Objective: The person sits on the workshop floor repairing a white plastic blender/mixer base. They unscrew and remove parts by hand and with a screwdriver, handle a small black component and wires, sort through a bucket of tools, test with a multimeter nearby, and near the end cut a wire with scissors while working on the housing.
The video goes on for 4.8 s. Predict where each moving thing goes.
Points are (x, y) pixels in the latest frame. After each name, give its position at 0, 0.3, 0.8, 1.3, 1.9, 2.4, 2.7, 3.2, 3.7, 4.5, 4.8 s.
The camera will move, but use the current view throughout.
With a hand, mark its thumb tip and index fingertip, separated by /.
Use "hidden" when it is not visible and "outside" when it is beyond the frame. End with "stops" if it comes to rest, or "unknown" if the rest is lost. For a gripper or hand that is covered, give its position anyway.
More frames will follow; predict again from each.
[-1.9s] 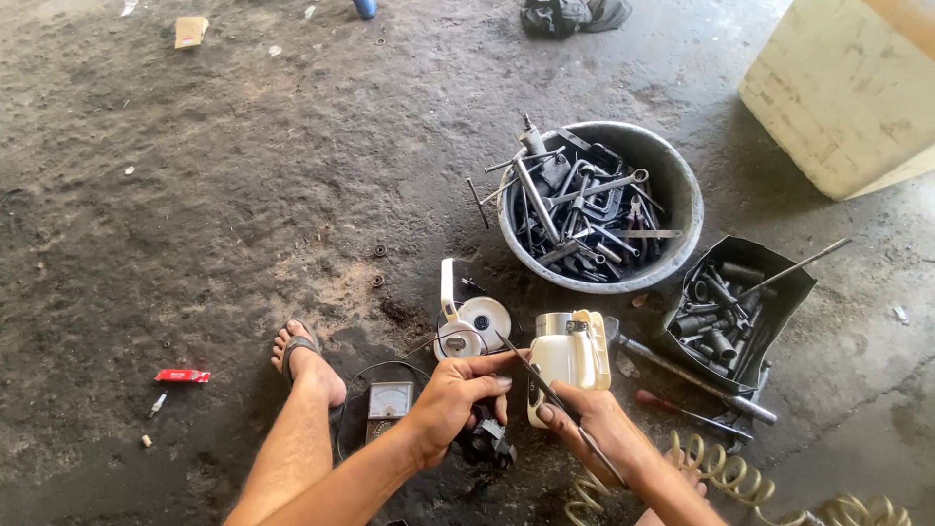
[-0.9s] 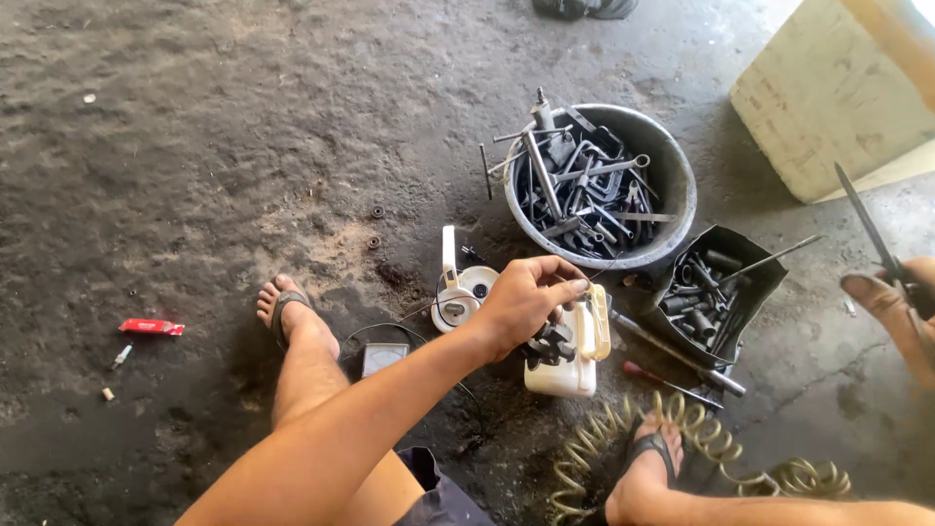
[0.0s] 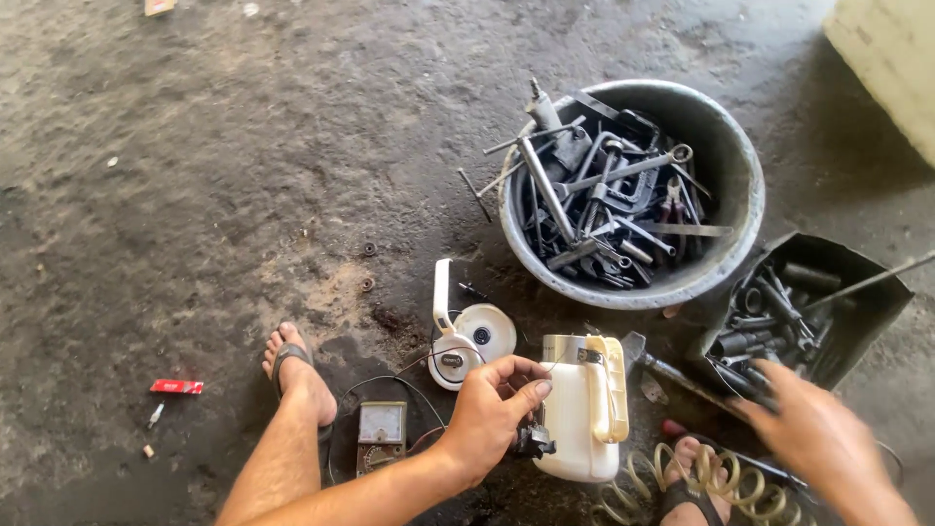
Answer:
round black kettle connector: (532, 441) (543, 436) (595, 455) (619, 438) (630, 466) (639, 487) (642, 486) (666, 484) (662, 480) (641, 478) hidden
small black switch with wires: (589, 355) (589, 355) (589, 355) (589, 355) (563, 330) (562, 379) (573, 367) (579, 368) (583, 368) (584, 370) (575, 370)
white plastic appliance body: (581, 409) (581, 409) (581, 409) (581, 409) (562, 379) (567, 369) stops
left hand: (549, 386)/(550, 383) (552, 376)/(549, 374) (523, 354)/(521, 359) (529, 322)/(528, 331) (552, 350)/(551, 331) (558, 406)/(541, 386) (566, 393)/(553, 379) (572, 389)/(555, 383) (575, 389)/(557, 383) (573, 392)/(551, 384) (565, 384)/(546, 386)
right hand: (743, 412)/(760, 375) (555, 391)/(522, 369) (563, 412)/(553, 409) (595, 392)/(581, 378) (604, 407)/(593, 383) (601, 437)/(584, 425) (604, 432)/(589, 419) (619, 417)/(612, 404) (611, 408)/(604, 399) (590, 419)/(576, 400) (583, 432)/(568, 405)

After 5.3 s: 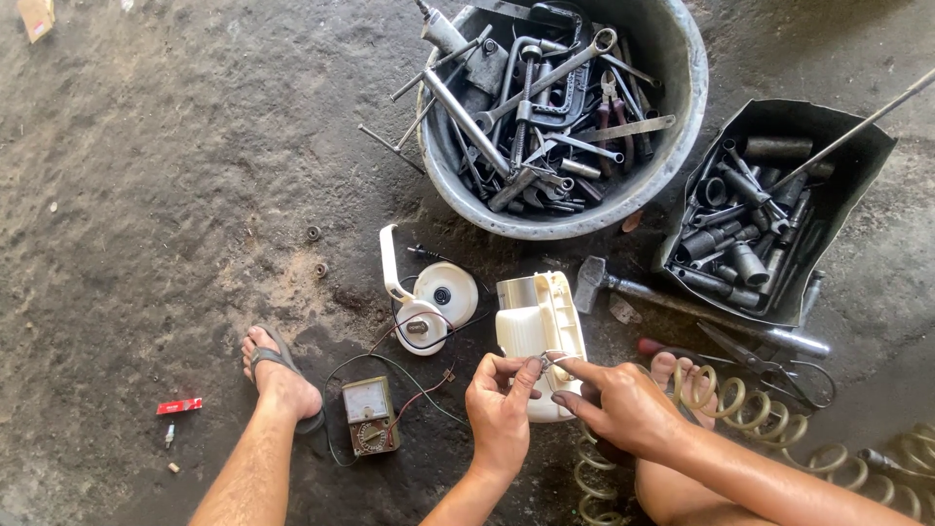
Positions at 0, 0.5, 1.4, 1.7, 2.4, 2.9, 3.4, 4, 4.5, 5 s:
small black switch with wires: (542, 362) (546, 373) (550, 374) (546, 365) (563, 369) (546, 375) (546, 378) (548, 376) (547, 373) (549, 366)
left hand: (536, 362)/(526, 372) (536, 358)/(528, 376) (539, 356)/(536, 369) (560, 391)/(540, 352) (564, 385)/(556, 372) (555, 370)/(548, 371) (553, 370)/(551, 372) (551, 366)/(548, 370) (555, 366)/(552, 368) (546, 358)/(546, 353)
right hand: (561, 398)/(551, 359) (566, 393)/(555, 377) (579, 399)/(569, 384) (578, 395)/(572, 378) (577, 399)/(571, 385) (586, 404)/(573, 386) (582, 402)/(563, 376) (584, 411)/(564, 384) stops

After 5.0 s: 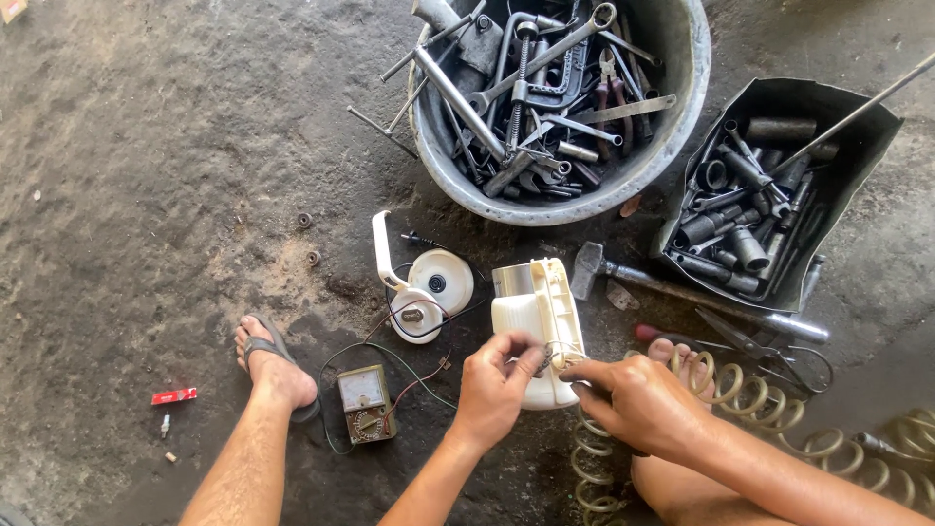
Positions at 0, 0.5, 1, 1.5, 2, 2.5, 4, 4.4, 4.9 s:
metal scissors: (761, 349) (761, 349) (761, 349) (761, 349) (761, 349) (772, 356) (599, 386) (601, 386) (619, 381)
small black switch with wires: (541, 359) (541, 357) (546, 358) (546, 343) (578, 302) stops
left hand: (539, 351)/(539, 346) (548, 369)/(551, 345) (552, 371)/(552, 343) (559, 375)/(535, 339) (555, 376)/(570, 359) (543, 359)/(560, 364) (573, 383)/(571, 367) (570, 384)/(568, 368) (559, 372)/(562, 366)
right hand: (580, 399)/(564, 377) (580, 395)/(562, 374) (577, 400)/(569, 380) (575, 387)/(569, 373) (570, 362)/(564, 345) (797, 383)/(807, 370) (601, 410)/(624, 393) (616, 405)/(630, 396) (623, 392)/(640, 388)

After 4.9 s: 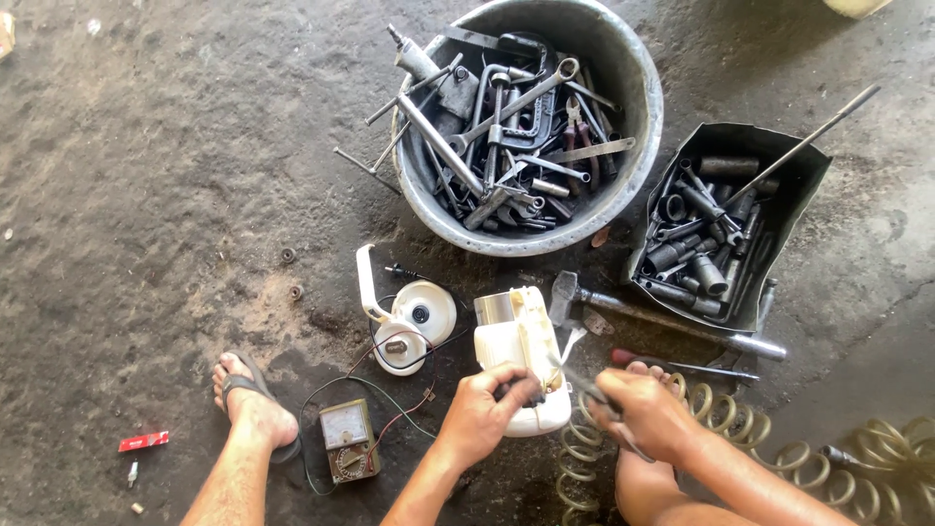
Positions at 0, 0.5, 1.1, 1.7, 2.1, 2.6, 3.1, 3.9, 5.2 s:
metal scissors: (592, 392) (718, 306) (671, 322) (628, 337) (579, 335) (552, 343) (556, 337) (574, 373) (568, 385)
round black kettle connector: (526, 394) (639, 323) hidden hidden hidden hidden hidden hidden hidden
small black switch with wires: (550, 311) (550, 311) (550, 311) (542, 338) (537, 356) (524, 375) (520, 386) (501, 385) (504, 396)
left hand: (535, 384)/(537, 379) (638, 297)/(633, 291) (520, 325)/(515, 306) (481, 396)/(481, 376) (507, 389)/(526, 378) (513, 413)/(527, 401) (516, 387)/(509, 377) (511, 374)/(511, 365) (510, 381)/(514, 370)
right hand: (596, 404)/(611, 400) (682, 311)/(654, 318) (606, 329)/(612, 332) (584, 353)/(605, 361) (556, 383)/(572, 377) (538, 390)/(538, 379) (534, 382)/(551, 371) (559, 405)/(575, 359) (578, 398)/(591, 384)

